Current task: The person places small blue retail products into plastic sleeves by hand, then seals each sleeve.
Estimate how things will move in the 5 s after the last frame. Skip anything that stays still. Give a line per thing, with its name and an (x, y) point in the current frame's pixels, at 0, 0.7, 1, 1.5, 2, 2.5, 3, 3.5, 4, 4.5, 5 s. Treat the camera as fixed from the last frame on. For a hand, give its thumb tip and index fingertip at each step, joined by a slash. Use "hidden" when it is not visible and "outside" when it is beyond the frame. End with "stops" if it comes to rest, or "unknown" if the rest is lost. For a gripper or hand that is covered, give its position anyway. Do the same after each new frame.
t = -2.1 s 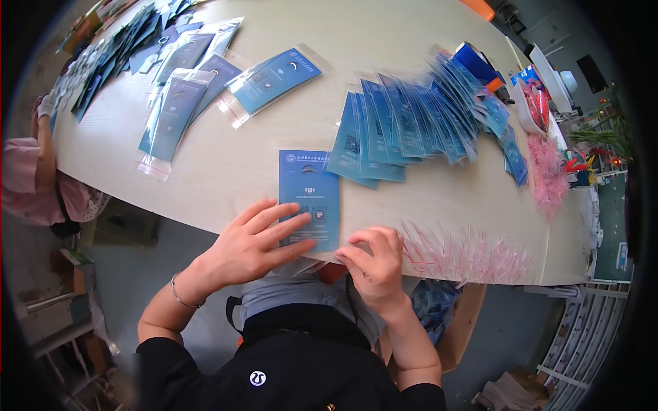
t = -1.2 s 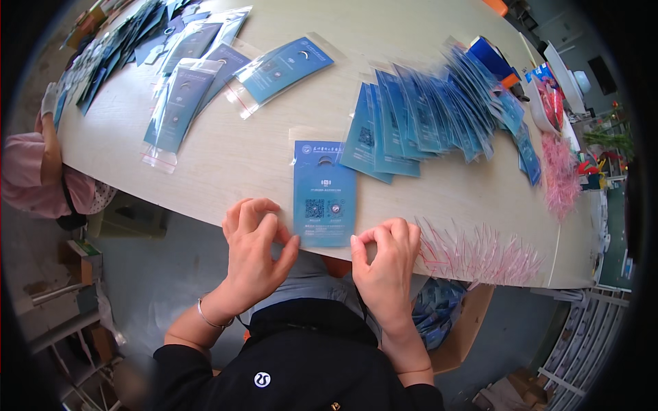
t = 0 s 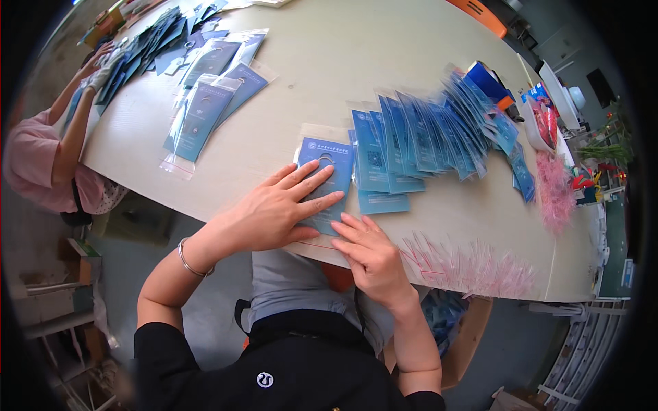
blue card in clear sleeve: (322, 185) (308, 178) (308, 175) (322, 201) (325, 204) (327, 205) (329, 200) (375, 162) stops
blue card in clear sleeve: (197, 120) (197, 120) (197, 120) (197, 120) (197, 120) (197, 120) (197, 120) (231, 138) (324, 188) (325, 183) (320, 175)
thin red and clear peel strip: (317, 245) (378, 292) (529, 295) hidden hidden hidden hidden hidden hidden hidden hidden
thin red and clear peel strip: hidden hidden hidden hidden hidden hidden hidden hidden (321, 246) (333, 243) (539, 296)
left hand: (312, 229)/(338, 193) (302, 223)/(322, 183) (303, 227)/(313, 194) (301, 262)/(332, 232) (297, 260)/(303, 249) (296, 252)/(288, 248) (289, 241)/(301, 235) (271, 207)/(253, 164) (311, 219)/(335, 191) (313, 233)/(339, 201) (303, 222)/(328, 192)
right hand: (343, 254)/(334, 241) (392, 294)/(399, 294) (526, 300)/(525, 303) (388, 268)/(392, 255) (349, 260)/(354, 255) (351, 252)/(359, 252) (342, 249)/(344, 237) (370, 211)/(389, 184) (349, 238)/(341, 218) (351, 247)/(356, 245) (534, 300)/(533, 301)

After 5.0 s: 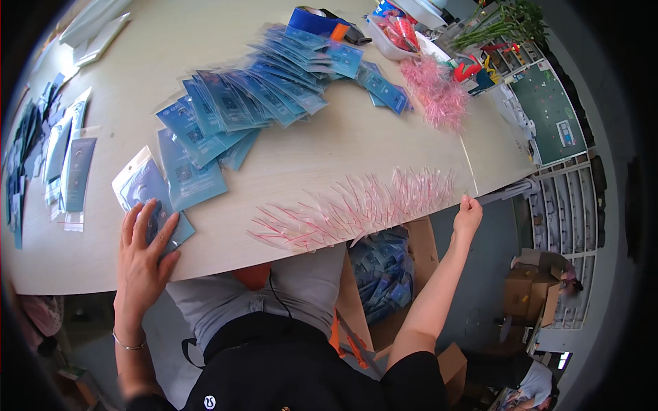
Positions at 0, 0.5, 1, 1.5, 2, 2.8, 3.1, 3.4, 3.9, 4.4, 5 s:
blue card in clear sleeve: (154, 206) (166, 234) (166, 235) (171, 230) (169, 229) (216, 183) (222, 176) stops
blue card in clear sleeve: (77, 175) (77, 175) (77, 175) (77, 175) (77, 175) (81, 185) (138, 206) (157, 216) (159, 207) (152, 215) (164, 225)
thin red and clear peel strip: hidden hidden hidden hidden hidden hidden hidden (194, 263) (219, 285) (451, 184) hidden
left hand: (171, 253)/(171, 215) (191, 294)/(198, 259) (194, 294)/(200, 261) (183, 286)/(173, 285) (178, 280)/(169, 281) (122, 236)/(98, 210) (178, 268)/(169, 240) (183, 251)/(175, 205) (177, 250)/(165, 204) (174, 258)/(161, 209) (194, 269)/(181, 217)
right hand: (459, 196)/(460, 197) (294, 236)/(287, 223) (226, 271)/(218, 266) (224, 264)/(228, 258) (221, 258)/(228, 252) (213, 228)/(212, 201) (197, 259)/(180, 242) (218, 252)/(209, 242) (229, 312)/(235, 306) (456, 192)/(459, 192) (219, 257)/(210, 250)

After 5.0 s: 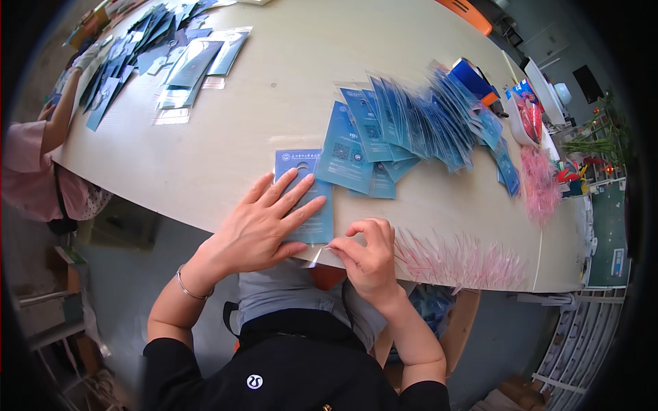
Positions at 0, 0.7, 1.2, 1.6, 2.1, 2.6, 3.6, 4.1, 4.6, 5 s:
blue card in clear sleeve: (304, 196) (318, 202) (318, 203) (315, 199) (366, 193) (371, 200) stops
blue card in clear sleeve: (193, 64) (193, 64) (193, 64) (193, 64) (209, 61) (290, 161) (301, 177) (303, 177) (308, 208) (307, 208)
blue card in clear sleeve: hidden hidden hidden hidden (226, 61) (235, 124) (225, 119) stops
blue card in clear sleeve: hidden hidden hidden hidden (238, 57) (223, 149) (214, 171) stops
thin red and clear peel strip: hidden hidden hidden hidden hidden (268, 216) (307, 252) (525, 284) hidden hidden
left hand: (305, 249)/(320, 197) (287, 260)/(280, 251) (284, 247)/(279, 245) (283, 248)/(311, 237) (228, 91)/(229, 69) (248, 172)/(259, 137) (297, 222)/(312, 178) (293, 241)/(298, 193) (288, 259)/(312, 237) (289, 260)/(306, 244)
right hand: (334, 250)/(334, 241) (344, 252)/(349, 250) (344, 247)/(351, 247) (329, 250)/(332, 229) (359, 217)/(381, 193) (288, 245)/(290, 207) (312, 261)/(320, 259) (521, 291)/(520, 292) (365, 271)/(368, 258) (338, 265)/(337, 258)

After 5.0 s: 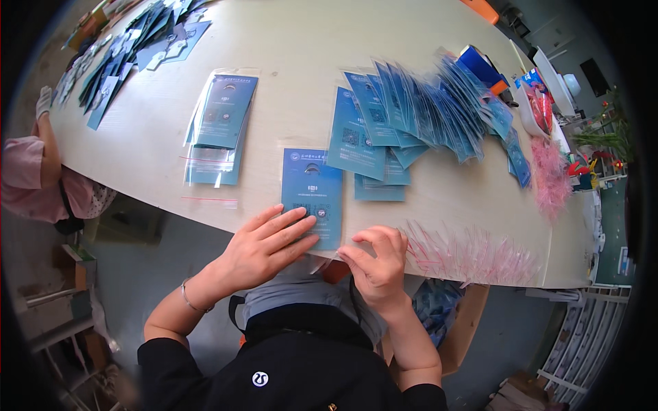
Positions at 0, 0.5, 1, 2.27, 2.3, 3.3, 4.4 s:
blue card in clear sleeve: (311, 199) (321, 202) (321, 201) (369, 184) stops
blue card in clear sleeve: (225, 111) (225, 111) (225, 111) (302, 181) (303, 182) (293, 178) (304, 201)
blue card in clear sleeve: (214, 164) (214, 164) (214, 164) (229, 155) stops
left hand: (294, 253)/(311, 237) (285, 254)/(279, 249) (287, 247)/(280, 246) (248, 187)/(245, 150) (265, 196)/(268, 156) (292, 219)/(291, 168) (286, 261)/(305, 242)
right hand: (344, 258)/(343, 251) (347, 252)/(355, 252) (345, 249)/(358, 250) (314, 234)/(303, 222) (320, 235)/(309, 227) (505, 277)/(503, 278) (344, 259)/(334, 244)

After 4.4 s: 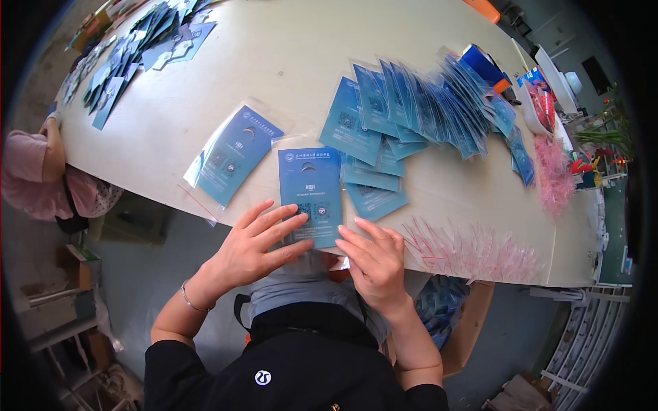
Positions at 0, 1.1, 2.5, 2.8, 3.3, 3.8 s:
blue card in clear sleeve: (311, 198) (315, 198) (417, 170) stops
blue card in clear sleeve: (235, 155) (235, 155) (290, 181) (293, 174) (287, 169) (297, 192)
thin red and clear peel strip: (197, 201) (197, 201) (317, 239) (314, 251) (545, 280) hidden
left hand: (292, 259)/(311, 239) (288, 246)/(277, 246) (309, 221)/(316, 174) (302, 216)/(309, 168) (298, 210)/(302, 162) (303, 237)/(319, 186)
right hand: (350, 256)/(340, 241) (341, 248)/(350, 246) (333, 239)/(334, 226) (320, 260)/(328, 251) (541, 286)/(539, 287) (368, 250)/(368, 239)

